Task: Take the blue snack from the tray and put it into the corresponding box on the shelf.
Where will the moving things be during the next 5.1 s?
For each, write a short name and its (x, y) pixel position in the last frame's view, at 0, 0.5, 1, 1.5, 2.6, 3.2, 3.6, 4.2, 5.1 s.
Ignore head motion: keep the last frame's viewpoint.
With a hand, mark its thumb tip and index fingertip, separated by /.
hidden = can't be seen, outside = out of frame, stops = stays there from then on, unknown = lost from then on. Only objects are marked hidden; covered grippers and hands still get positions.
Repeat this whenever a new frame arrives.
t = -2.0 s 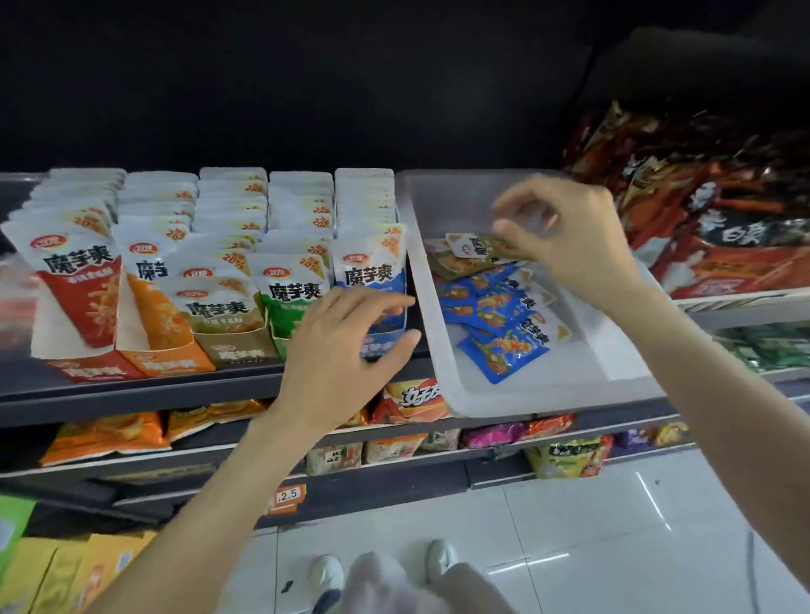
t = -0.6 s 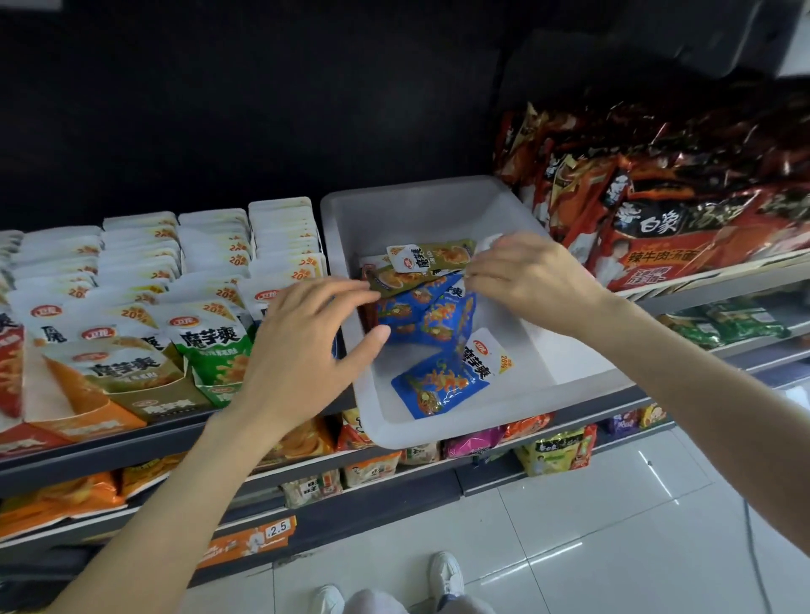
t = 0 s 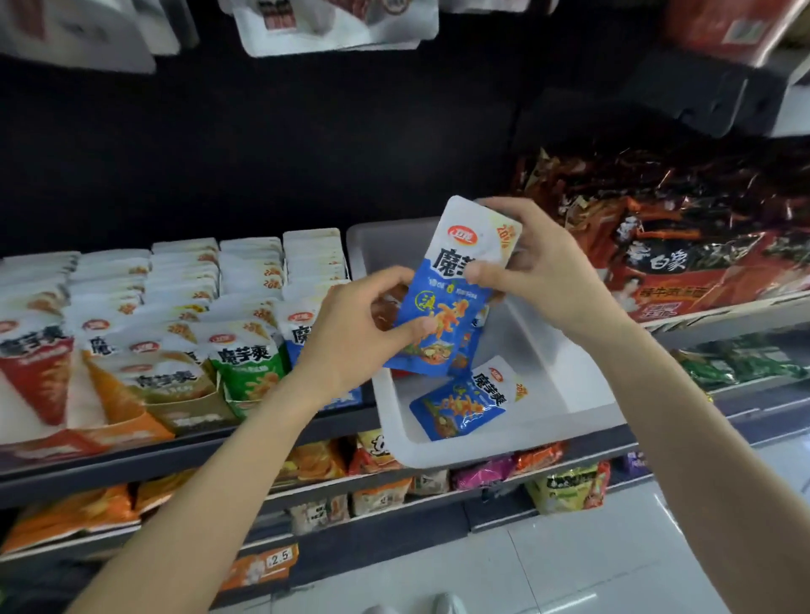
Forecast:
blue snack packet: (453, 286) (325, 333) (320, 351) (311, 317) stops
blue snack packet: (467, 400) (467, 400) (467, 400) (467, 400) (342, 293) (324, 356) (317, 354) stops
blue snack packet: hidden hidden hidden hidden (450, 340) (450, 340) (450, 340) (466, 368) (497, 295)
left hand: (439, 317)/(434, 294) (308, 351)/(298, 338) (296, 343)/(280, 312) (464, 373)/(459, 328) (344, 317)/(323, 298) (303, 371)/(286, 354) (340, 343)/(342, 330) (435, 364)/(431, 341) (468, 302)/(470, 273)
right hand: (462, 266)/(471, 215) (334, 307)/(344, 294) (320, 332)/(314, 304) (496, 392)/(474, 360) (364, 290)/(375, 271) (331, 338)/(334, 305) (436, 292)/(437, 283) (470, 364)/(473, 341) (509, 223)/(515, 247)

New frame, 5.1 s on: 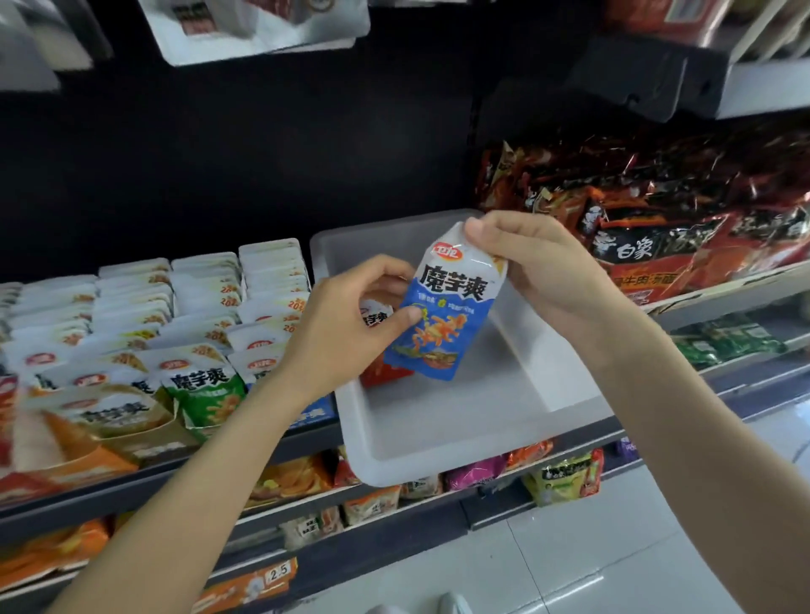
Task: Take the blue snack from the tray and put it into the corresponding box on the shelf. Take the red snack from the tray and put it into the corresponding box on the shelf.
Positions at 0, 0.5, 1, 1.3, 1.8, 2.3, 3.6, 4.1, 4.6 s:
blue snack packet: (447, 303) (273, 339) (262, 366) (262, 371) (280, 376) stops
red snack packet: (382, 354) (382, 354) (382, 354) (382, 354) (382, 354) (382, 354) (366, 313) outside outside
left hand: (425, 310)/(421, 280) (259, 352)/(256, 340) (250, 366)/(241, 365) (252, 368)/(244, 366) (252, 387)/(236, 372) (290, 364)/(287, 345) (369, 350)/(351, 314) outside outside
right hand: (456, 225)/(465, 250) (269, 259)/(286, 274) (245, 327)/(260, 334) (247, 332)/(263, 340) (264, 328)/(280, 331) (394, 296)/(398, 296) (344, 256)/(355, 255) outside outside

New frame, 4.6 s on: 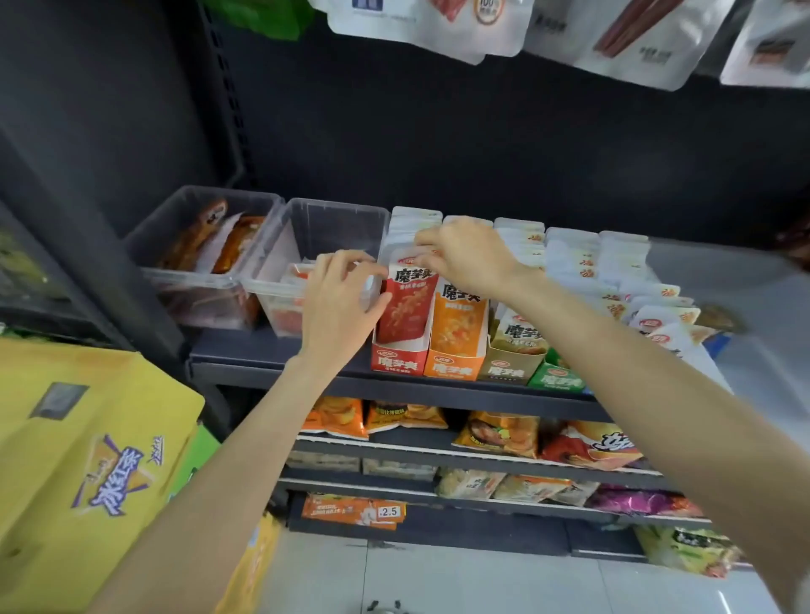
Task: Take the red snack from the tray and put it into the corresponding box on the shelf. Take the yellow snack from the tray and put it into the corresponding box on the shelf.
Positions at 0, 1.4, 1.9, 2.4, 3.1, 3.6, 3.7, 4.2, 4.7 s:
yellow snack packet: (715, 318) (715, 318) (723, 368) (734, 371) outside (604, 293) (586, 293) (538, 315) (531, 330)
left hand: (386, 291)/(376, 273) (759, 375)/(729, 342) (742, 395)/(717, 339) (712, 365)/(701, 369) outside (505, 325)/(515, 313) (490, 334)/(509, 311) (504, 305)/(505, 288) (522, 270)/(520, 257)
right hand: (416, 251)/(421, 253) (694, 367)/(681, 320) (765, 401)/(723, 362) (770, 391)/(756, 385) outside (656, 259)/(669, 275) (622, 269)/(638, 280) (550, 287)/(549, 287) (595, 276)/(591, 262)

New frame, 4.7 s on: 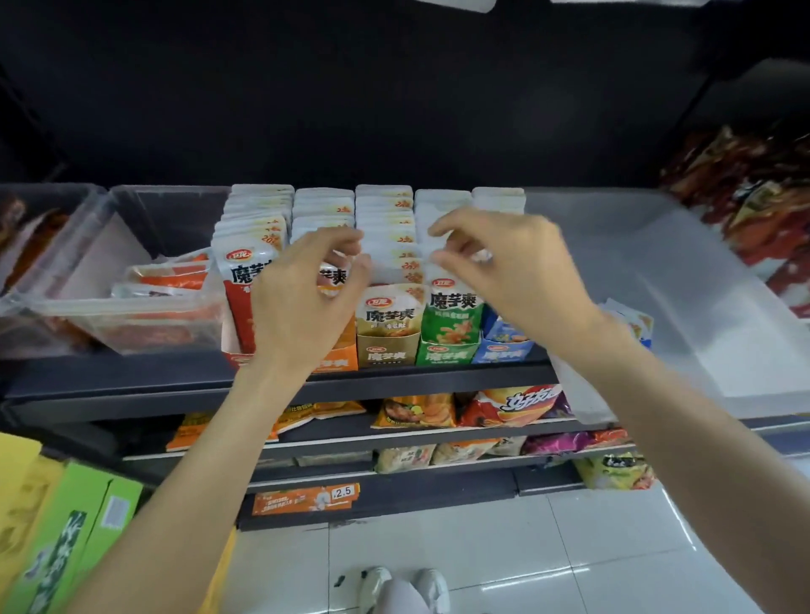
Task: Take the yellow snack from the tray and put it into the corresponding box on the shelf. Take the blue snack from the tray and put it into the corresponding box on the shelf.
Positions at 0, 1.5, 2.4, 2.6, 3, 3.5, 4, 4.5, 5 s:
yellow snack packet: hidden (730, 294) (402, 295) (390, 304) (388, 312) stops
blue snack packet: (630, 324) (630, 324) (630, 324) (630, 324) (630, 324) (630, 324) (620, 354) (732, 296) (654, 275)
left hand: (359, 249)/(358, 232) (728, 325)/(699, 303) (338, 295)/(356, 262) (341, 284)/(345, 259) (340, 278)/(363, 256) (597, 322)/(603, 299) (666, 344)/(647, 293) (667, 312)/(663, 301) (522, 289)/(513, 260)
right hand: (430, 248)/(429, 230) (762, 258)/(753, 251) (412, 256)/(407, 256) (372, 262)/(371, 256) (374, 286)/(376, 271) (700, 289)/(690, 275) (655, 352)/(609, 317) (771, 274)/(784, 263) (662, 248)/(686, 252)

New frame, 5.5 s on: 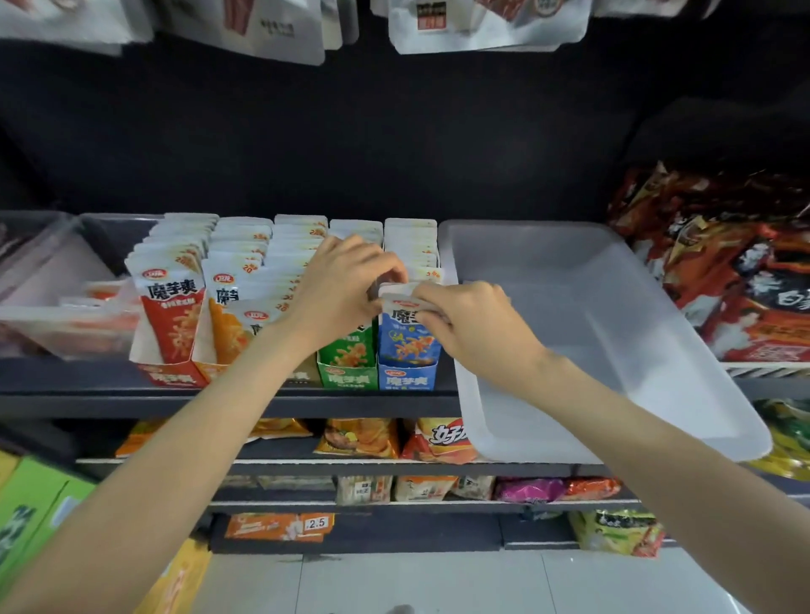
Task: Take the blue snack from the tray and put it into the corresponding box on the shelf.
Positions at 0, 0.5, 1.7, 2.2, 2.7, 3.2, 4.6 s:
blue snack packet: (409, 325) (406, 336) (427, 342) (427, 342) hidden hidden hidden
blue snack packet: (490, 315) (490, 315) (509, 337) (504, 246) (414, 296) (413, 325) (403, 337)
left hand: (388, 301)/(399, 281) (412, 277)/(406, 277) (413, 308)/(414, 286) (506, 243)/(509, 234) (409, 312)/(392, 280) (398, 360)/(397, 335) (399, 371)/(399, 360)
right hand: (425, 304)/(419, 304) (405, 324)/(395, 311) (537, 346)/(522, 347) (505, 333)/(504, 314) (419, 300)/(416, 231) (426, 309)/(433, 289) (410, 326)/(396, 301)

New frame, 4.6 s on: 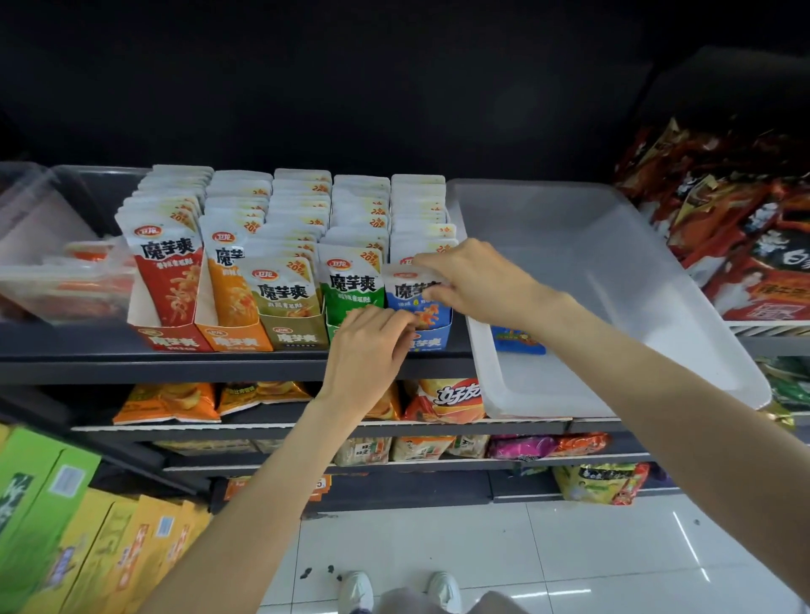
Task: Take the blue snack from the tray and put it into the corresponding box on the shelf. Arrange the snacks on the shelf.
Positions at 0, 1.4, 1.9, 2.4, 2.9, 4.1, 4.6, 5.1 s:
blue snack packet: (416, 297) (424, 294) (424, 294) (424, 294) (422, 292) (403, 264) (403, 264) hidden
blue snack packet: (518, 339) (542, 336) (575, 276) (570, 183) (520, 212) (442, 276) (433, 276) (417, 290)
left hand: (409, 333)/(410, 322) (490, 329)/(478, 311) (526, 258)/(531, 247) (412, 278)/(404, 238) (420, 261)/(403, 251) (422, 327)/(403, 279) (407, 318)/(394, 273) (395, 287)/(380, 260)
right hand: (423, 286)/(408, 260) (522, 304)/(509, 309) (580, 234)/(572, 205) (572, 184)/(631, 154) (529, 220)/(578, 179) (453, 273)/(471, 242) (443, 271)/(463, 238) (429, 284)/(436, 250)

